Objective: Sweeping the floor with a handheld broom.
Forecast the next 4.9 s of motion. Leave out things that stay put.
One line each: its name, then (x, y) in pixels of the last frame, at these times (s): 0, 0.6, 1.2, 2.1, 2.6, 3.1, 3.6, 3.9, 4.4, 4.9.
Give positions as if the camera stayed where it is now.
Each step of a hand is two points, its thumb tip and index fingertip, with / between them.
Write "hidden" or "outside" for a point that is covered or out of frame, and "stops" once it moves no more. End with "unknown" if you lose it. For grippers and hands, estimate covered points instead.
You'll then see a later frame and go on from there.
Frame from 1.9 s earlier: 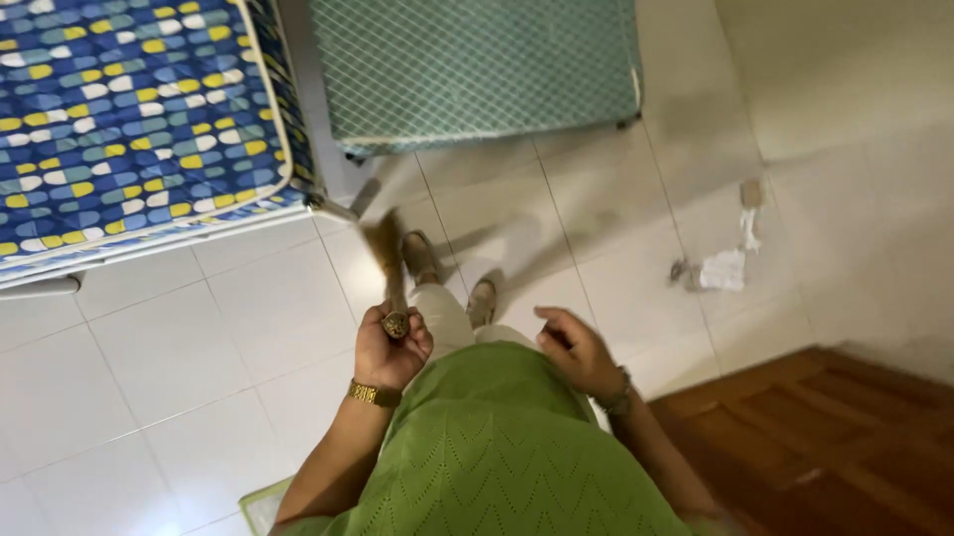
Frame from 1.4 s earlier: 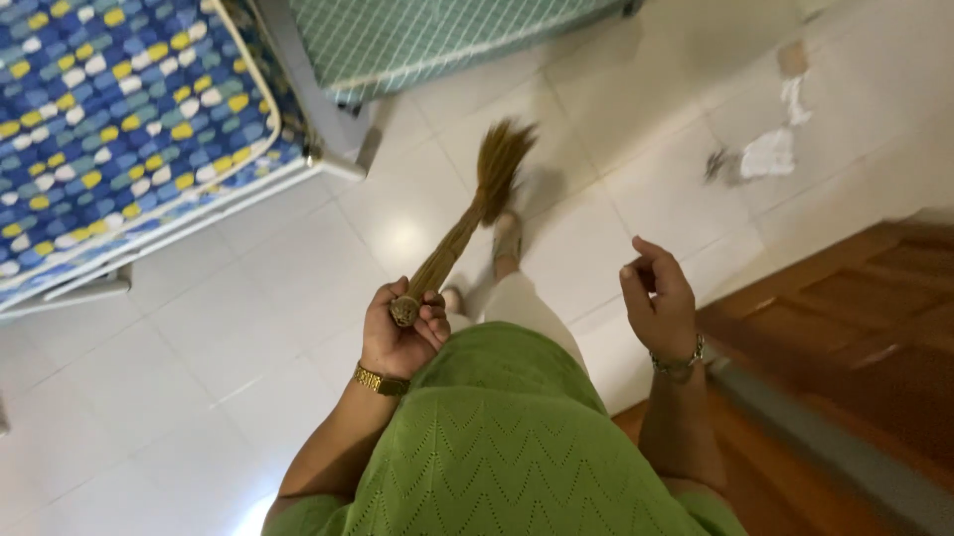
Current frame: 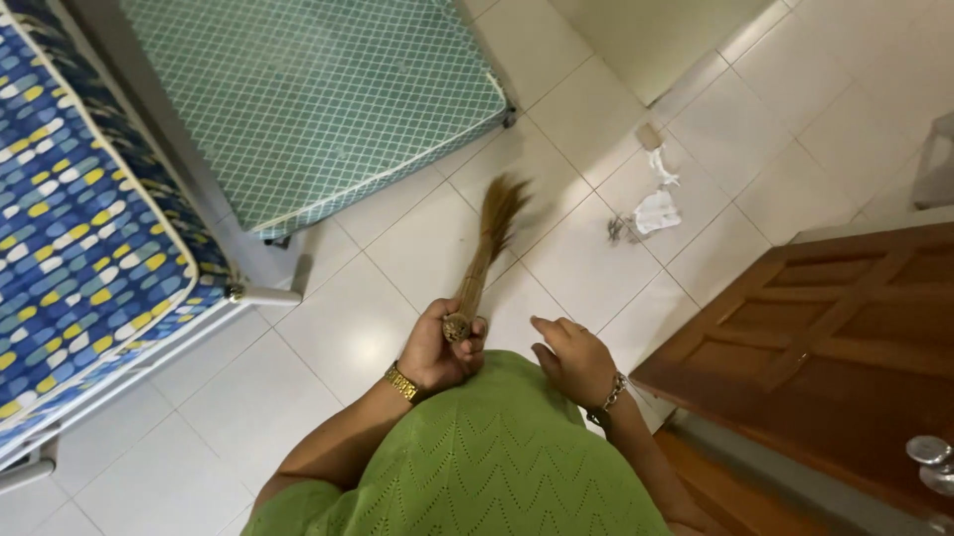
straw hand broom: (483, 256) (555, 118) outside outside outside outside outside outside outside outside
left hand: (453, 298)/(468, 314) (529, 152)/(533, 168) outside outside outside outside outside outside outside outside
right hand: (534, 352)/(532, 322) (587, 212)/(586, 189) (621, 25)/(617, 9) outside outside outside outside outside outside outside

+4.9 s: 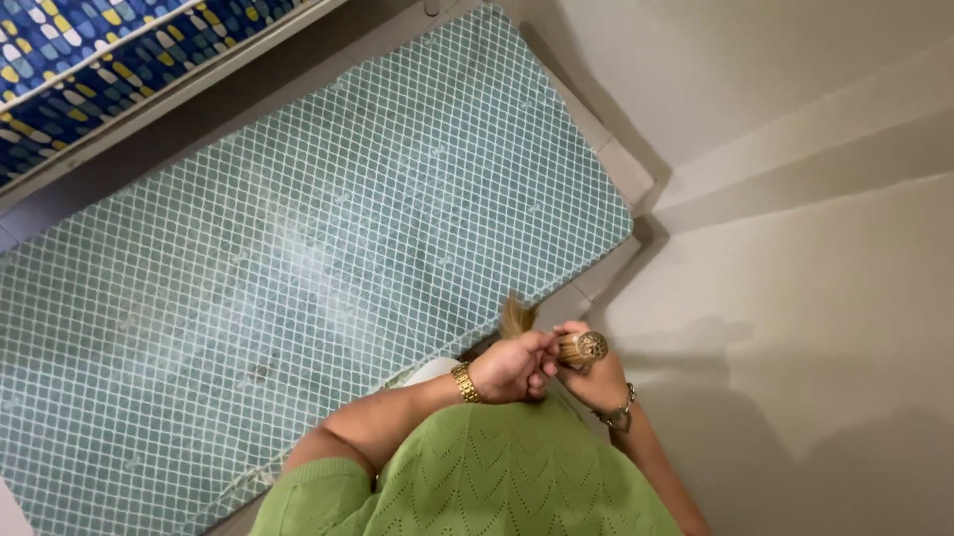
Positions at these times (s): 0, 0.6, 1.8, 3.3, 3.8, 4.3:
straw hand broom: (546, 339) (535, 360) (688, 321) (462, 472) (375, 512) outside
left hand: (546, 337)/(551, 352) (503, 342)/(512, 354) (635, 375)/(627, 383) (397, 499)/(407, 477) (278, 497)/(297, 474) outside
right hand: (551, 366)/(558, 330) (549, 376)/(559, 345) (651, 387)/(666, 363) outside outside outside

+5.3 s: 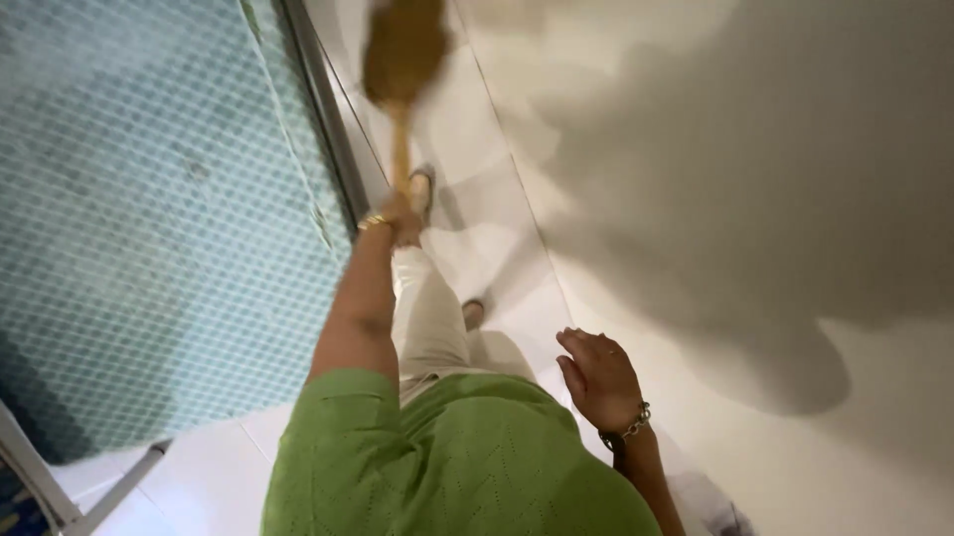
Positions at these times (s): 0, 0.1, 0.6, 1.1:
straw hand broom: (401, 119) (445, 182) (456, 309) (449, 269)
left hand: (416, 211)/(413, 202) (443, 247)/(440, 238) (372, 401)/(367, 370) (435, 360)/(430, 347)
right hand: (562, 357)/(562, 338) (570, 386)/(569, 368) (568, 451)/(565, 435) (544, 505)/(544, 488)

